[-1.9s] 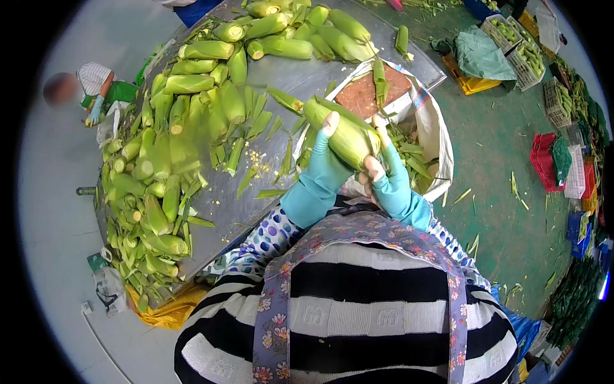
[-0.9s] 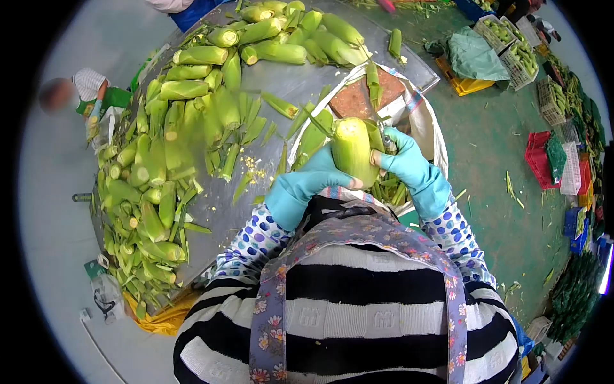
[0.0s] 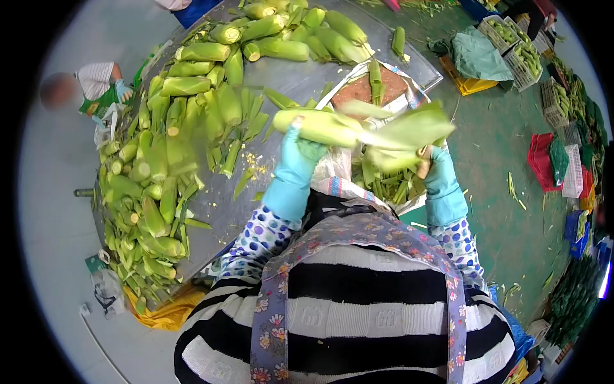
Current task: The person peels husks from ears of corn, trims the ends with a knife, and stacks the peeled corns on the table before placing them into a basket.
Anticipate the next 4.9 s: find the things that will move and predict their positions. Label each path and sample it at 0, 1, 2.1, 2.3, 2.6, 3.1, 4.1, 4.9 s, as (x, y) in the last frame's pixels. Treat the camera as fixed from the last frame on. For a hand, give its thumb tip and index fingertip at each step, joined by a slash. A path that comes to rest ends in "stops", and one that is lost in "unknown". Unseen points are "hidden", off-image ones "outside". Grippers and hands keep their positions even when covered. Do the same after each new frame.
small knife: (389, 125) (385, 123) (377, 133) (389, 137) hidden hidden (361, 173) (365, 164)
ear of corn: (317, 127) (360, 153) (330, 131) (311, 136) (308, 138) (336, 186) (360, 176) (310, 205)
left hand: (301, 119)/(314, 115) (363, 173)/(363, 135) (326, 124)/(331, 113) (287, 121)/(312, 118) (281, 123)/(307, 118) (342, 190)/(351, 175) (374, 197)/(377, 178) (322, 210)/(321, 197)
right hand: (421, 152)/(416, 137) (377, 146)/(371, 128) (364, 152)/(358, 135) (390, 163)/(377, 147) (389, 143)/(392, 117) (363, 161)/(361, 147) (378, 187)/(379, 181) (400, 186)/(399, 181)

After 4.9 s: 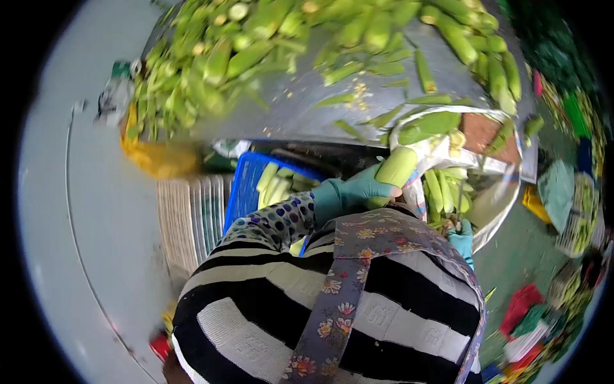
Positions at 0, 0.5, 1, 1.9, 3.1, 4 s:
small knife: (446, 184) (445, 181) (449, 198) (451, 184) (470, 186) hidden
ear of corn: (392, 175) (296, 207) hidden hidden hidden hidden
ear of corn: hidden hidden hidden outside (479, 174) (468, 143)
left hand: (400, 188)/(404, 177) (296, 191)/(300, 195) (318, 193)/(309, 191) (332, 4)/outside (486, 156)/(491, 171) (461, 120)/(471, 146)
right hand: (446, 223)/(449, 219) (444, 202)/(445, 195) (446, 218)/(448, 212) (441, 199)/(447, 193) (461, 213)/(494, 193) (492, 199)/(514, 187)

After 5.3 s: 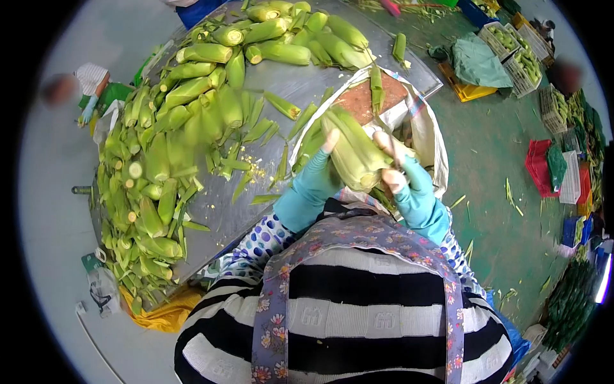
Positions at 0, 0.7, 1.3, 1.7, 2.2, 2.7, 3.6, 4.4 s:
small knife: (394, 154) (404, 142) (441, 124) (376, 141) hidden hidden hidden (417, 113)
ear of corn: (353, 150) (362, 159) (351, 152) (354, 151) (344, 153) (261, 175) (265, 171) (265, 171)
ear of corn: (235, 69) (235, 69) (235, 69) (235, 69) (235, 69) (235, 69) (252, 86) (378, 142)
left hand: (328, 132)/(359, 127) (368, 183)/(366, 141) (346, 147)/(354, 129) (366, 151)/(364, 130) (350, 160)/(344, 129) (259, 152)/(239, 145) (225, 103)/(238, 100) (375, 125)/(392, 131)
right hand: (385, 177)/(382, 145) (387, 155)/(385, 147) (421, 148)/(419, 139) (372, 164)/(371, 148) (409, 148)/(411, 150) (407, 172)/(408, 170) (375, 150)/(376, 155) (424, 138)/(431, 113)

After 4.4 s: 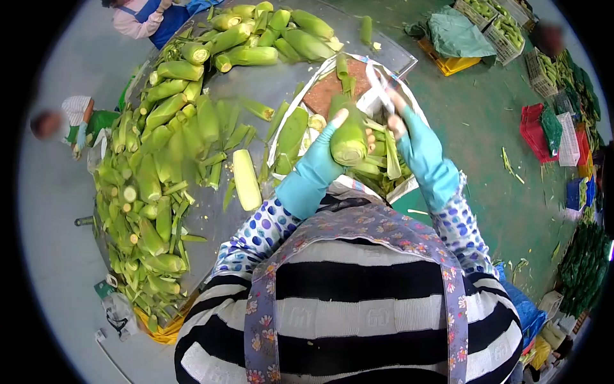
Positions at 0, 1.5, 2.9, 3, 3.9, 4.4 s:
small knife: (382, 94) (363, 121) (380, 117) (380, 125) (372, 100) (413, 135)
ear of corn: (347, 131) (304, 137) (338, 148) (338, 148) (356, 122) (373, 144)
left hand: (341, 114)/(362, 116) (289, 136)/(310, 125) (349, 168)/(353, 143) (350, 166)/(356, 143) (366, 160)/(368, 133) (364, 164)/(368, 142)
right hand: (393, 119)/(397, 91) (363, 132)/(359, 122) (365, 134)/(365, 133) (367, 140)/(364, 136) (368, 140)/(372, 124) (385, 152)/(381, 155)

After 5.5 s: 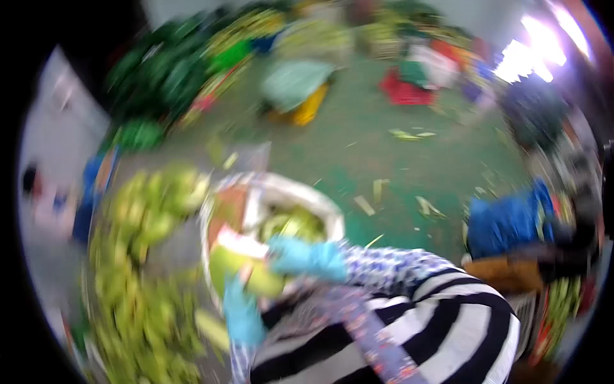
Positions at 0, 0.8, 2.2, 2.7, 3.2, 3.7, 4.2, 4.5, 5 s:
small knife: (246, 245) (255, 259) (296, 235) (304, 251) (285, 245) (276, 252) (264, 261) (262, 236) (253, 270)
ear of corn: (246, 271) (255, 279) hidden hidden hidden hidden (189, 354) stops
ear of corn: (151, 247) (151, 247) (151, 247) (161, 235) (160, 256) (221, 263) (265, 244) (274, 256) (262, 254)
left hand: (256, 278)/(254, 262) (249, 276)/(251, 259) (162, 287)/(151, 285) (150, 224)/(160, 226) (149, 247)/(161, 243) (202, 257)/(226, 243) (251, 226)/(270, 221) (267, 245)/(278, 233) (273, 254)/(281, 239)
right hand: (271, 271)/(266, 261) (266, 273)/(270, 266) (306, 250)/(303, 244) (311, 272)/(313, 265) (293, 261)/(292, 242) (305, 259)/(302, 238) (294, 277)/(276, 244) (295, 266)/(279, 235) (283, 276)/(265, 250)

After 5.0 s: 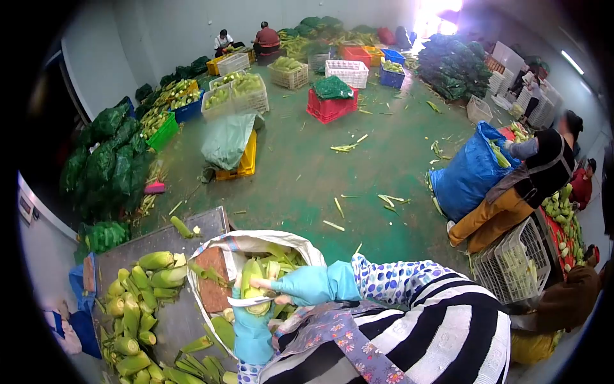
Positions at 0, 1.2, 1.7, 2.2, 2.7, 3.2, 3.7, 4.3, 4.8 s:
small knife: (251, 300) (237, 307) (298, 245) (255, 284) (260, 270) (251, 251) (280, 234) (244, 286) (241, 280)
ear of corn: (255, 287) (255, 307) (228, 318) (239, 304) (243, 301) (234, 297) (227, 313) (238, 307) (254, 305)
left hand: (265, 284)/(267, 268) (234, 296)/(259, 287) (210, 316)/(233, 300) (240, 303)/(249, 290) (257, 306)/(253, 287) (248, 299)/(244, 286) (206, 310)/(221, 292) (234, 301)/(236, 288) (263, 313)/(245, 283)
right hand: (279, 297)/(255, 280) (266, 305)/(247, 294) (278, 235)/(275, 226) (253, 299)/(253, 292) (265, 286)/(258, 283) (262, 281)/(258, 281) (284, 256)/(281, 258) (261, 301)/(261, 295) (263, 298)/(252, 287)

